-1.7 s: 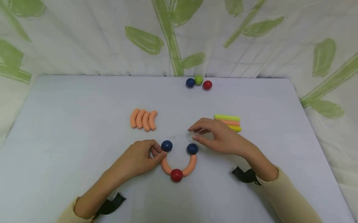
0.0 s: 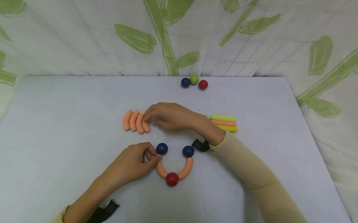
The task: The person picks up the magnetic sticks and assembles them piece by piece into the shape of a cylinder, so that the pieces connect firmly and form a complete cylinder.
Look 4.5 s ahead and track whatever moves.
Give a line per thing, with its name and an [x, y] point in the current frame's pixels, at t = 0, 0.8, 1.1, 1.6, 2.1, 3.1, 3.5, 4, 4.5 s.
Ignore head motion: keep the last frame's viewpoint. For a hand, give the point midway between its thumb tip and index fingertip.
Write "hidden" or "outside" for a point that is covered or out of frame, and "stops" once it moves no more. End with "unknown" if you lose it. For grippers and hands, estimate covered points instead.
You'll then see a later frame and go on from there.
curved orange magnetic stick: [145, 125] [158, 124] [162, 124] [176, 129] [175, 136] [175, 140] [176, 142] [177, 141] [177, 138]
right hand: [148, 122] [155, 126] [159, 126] [173, 132] [171, 139] [170, 144] [171, 145] [171, 145] [172, 142]

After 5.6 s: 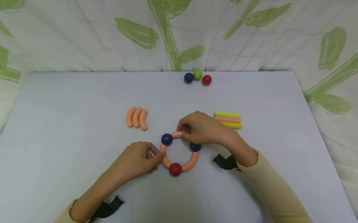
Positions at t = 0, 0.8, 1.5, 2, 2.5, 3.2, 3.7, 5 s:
curved orange magnetic stick: [181, 134] [181, 134] [180, 135] [188, 138] stops
light green straight magnetic stick: [228, 115] [228, 115] [228, 115] [228, 115] [228, 115] [226, 114] [225, 108] [174, 128]
left hand: [160, 158] [159, 155] [159, 154] [161, 155] [159, 154] [162, 150] [162, 148] [165, 147]
right hand: [177, 137] [178, 136] [176, 137] [185, 131] [216, 116] [222, 115] [222, 109] [173, 130]

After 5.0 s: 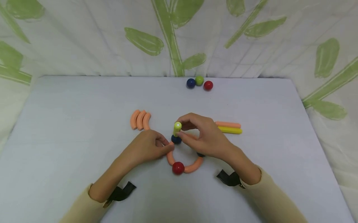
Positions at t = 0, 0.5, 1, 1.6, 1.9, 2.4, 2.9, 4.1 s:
orange straight magnetic stick: [228, 125] [228, 125] [228, 125] [228, 125] [228, 125] [228, 125] [227, 125] [228, 114]
left hand: [167, 149] [168, 148] [168, 150] [178, 137] [178, 141] [176, 142] [176, 142] [175, 139]
right hand: [176, 132] [176, 134] [175, 136] [186, 129] [210, 122] [220, 119] [223, 123] [226, 117]

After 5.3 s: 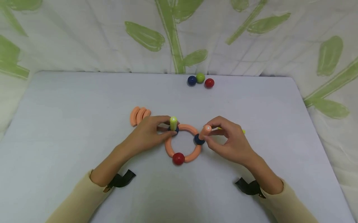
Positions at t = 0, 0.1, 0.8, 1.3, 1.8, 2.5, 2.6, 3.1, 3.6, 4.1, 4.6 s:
yellow straight magnetic stick: [230, 131] [230, 131] [230, 131] [230, 131] [230, 131] [230, 131] [230, 131] [231, 131] [230, 131] [231, 125] [226, 153]
right hand: [203, 135] [202, 136] [201, 138] [202, 138] [202, 138] [216, 131] [219, 129] [227, 134] [226, 133] [229, 130] [220, 153]

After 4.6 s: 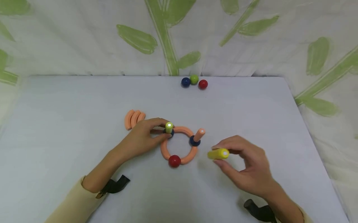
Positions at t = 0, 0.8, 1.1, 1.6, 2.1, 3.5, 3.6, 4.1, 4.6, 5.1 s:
light green straight magnetic stick: [169, 127] [169, 127] [170, 127] [173, 121] stops
yellow straight magnetic stick: [219, 154] [175, 157] [175, 159] [172, 153] stops
left hand: [168, 135] [168, 134] [169, 134] [171, 129] [175, 125] [173, 125] [172, 125] [167, 128] [164, 136] [165, 136]
right hand: [214, 155] [173, 162] [172, 164] [170, 158] [168, 155] [216, 138] [218, 127] [204, 98] [202, 82] [199, 85]

